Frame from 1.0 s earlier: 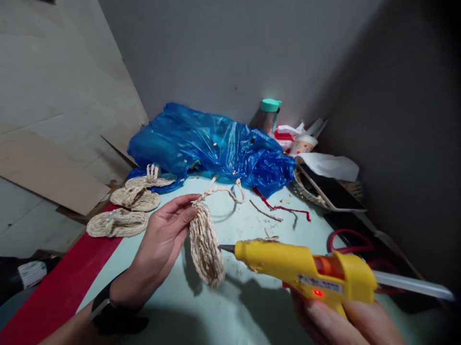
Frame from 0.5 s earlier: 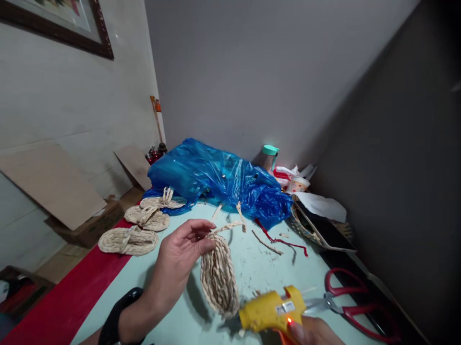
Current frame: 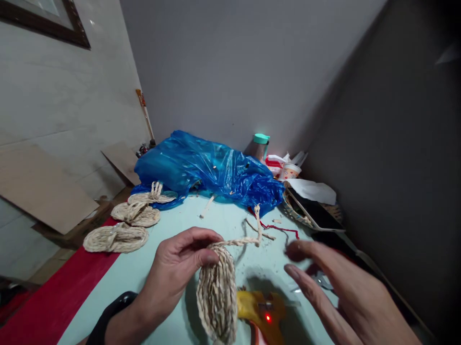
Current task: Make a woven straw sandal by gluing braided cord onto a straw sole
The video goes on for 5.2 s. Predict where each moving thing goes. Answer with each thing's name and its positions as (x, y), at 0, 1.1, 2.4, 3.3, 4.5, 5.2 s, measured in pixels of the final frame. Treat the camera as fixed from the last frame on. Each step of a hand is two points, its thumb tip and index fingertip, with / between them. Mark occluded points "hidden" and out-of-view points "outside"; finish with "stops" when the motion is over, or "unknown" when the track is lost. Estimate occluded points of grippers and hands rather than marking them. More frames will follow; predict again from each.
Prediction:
woven straw sole with braided cord: (217, 292) (221, 286) (218, 285) (219, 285) (217, 264) (239, 230)
left hand: (221, 253)/(222, 243) (225, 256)/(229, 247) (225, 243)/(218, 229) (226, 246)/(219, 233) (219, 224)/(206, 213) (225, 197)/(219, 186)

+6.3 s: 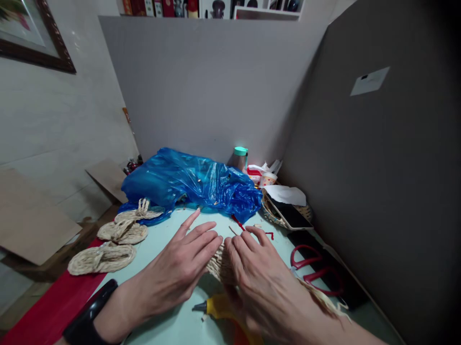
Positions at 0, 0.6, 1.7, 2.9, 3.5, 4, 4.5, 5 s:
woven straw sole with braided cord: (219, 263) (219, 265) (222, 251) (206, 262) (195, 244) (193, 247) (192, 246) (194, 251)
left hand: (204, 257)/(226, 242) (199, 259)/(218, 245) (199, 255)/(214, 237) (212, 273)/(223, 250) (205, 247)/(203, 223) (206, 248)/(199, 224) (207, 247)/(205, 229) (213, 258)/(212, 247)
right hand: (232, 281)/(229, 261) (234, 276)/(227, 226) (279, 238)/(260, 217) (225, 230)/(212, 231) (209, 244)/(213, 248) (213, 252)/(216, 255) (220, 238)/(219, 240) (206, 234)/(197, 256)

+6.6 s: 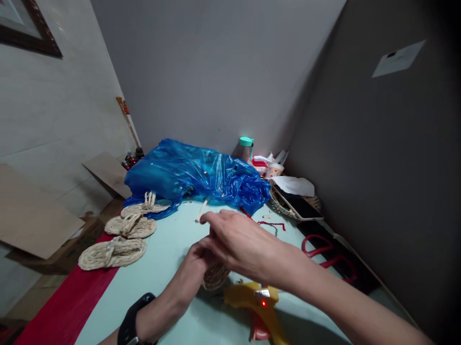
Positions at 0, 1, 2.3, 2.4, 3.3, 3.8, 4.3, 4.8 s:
woven straw sole with braided cord: (215, 272) (220, 248) (222, 255) (222, 254) (224, 276) (231, 253) (229, 272) (230, 285)
left hand: (225, 248)/(226, 251) (220, 237)/(225, 225) (224, 242)/(233, 229) (225, 242)/(232, 230) (233, 265)/(239, 255) (229, 243)/(229, 236) (233, 251)/(232, 251) (239, 261)/(236, 262)
right hand: (209, 240)/(207, 231) (238, 260)/(236, 262) (241, 269)/(234, 271) (242, 269)/(236, 274) (233, 265)/(231, 258) (241, 254)/(244, 247) (239, 264)/(235, 249) (238, 259)/(238, 261)

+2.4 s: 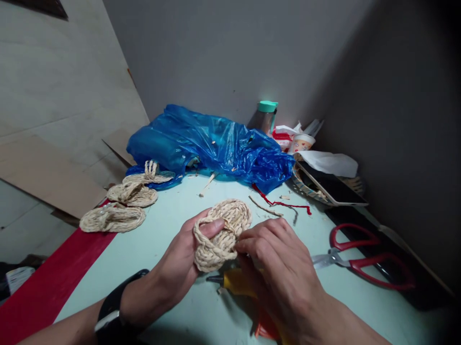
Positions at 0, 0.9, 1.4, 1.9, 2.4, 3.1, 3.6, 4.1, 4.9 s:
woven straw sole with braided cord: (222, 233) (222, 259) (233, 232) (228, 255) (229, 272) (225, 271) (232, 263) (222, 239) (227, 223)
left hand: (227, 219)/(238, 205) (234, 248)/(243, 236) (231, 220)/(233, 212) (236, 230)/(236, 230) (243, 244)/(240, 244) (237, 248)/(238, 244) (244, 239)/(243, 237) (230, 219)/(222, 215) (223, 209)/(213, 203)
right hand: (246, 253)/(238, 258) (234, 248)/(234, 238) (247, 235)/(253, 227) (243, 248)/(239, 228) (242, 241)/(242, 244) (243, 239)/(243, 248) (245, 236)/(246, 243) (252, 220)/(242, 218) (249, 228)/(248, 216)

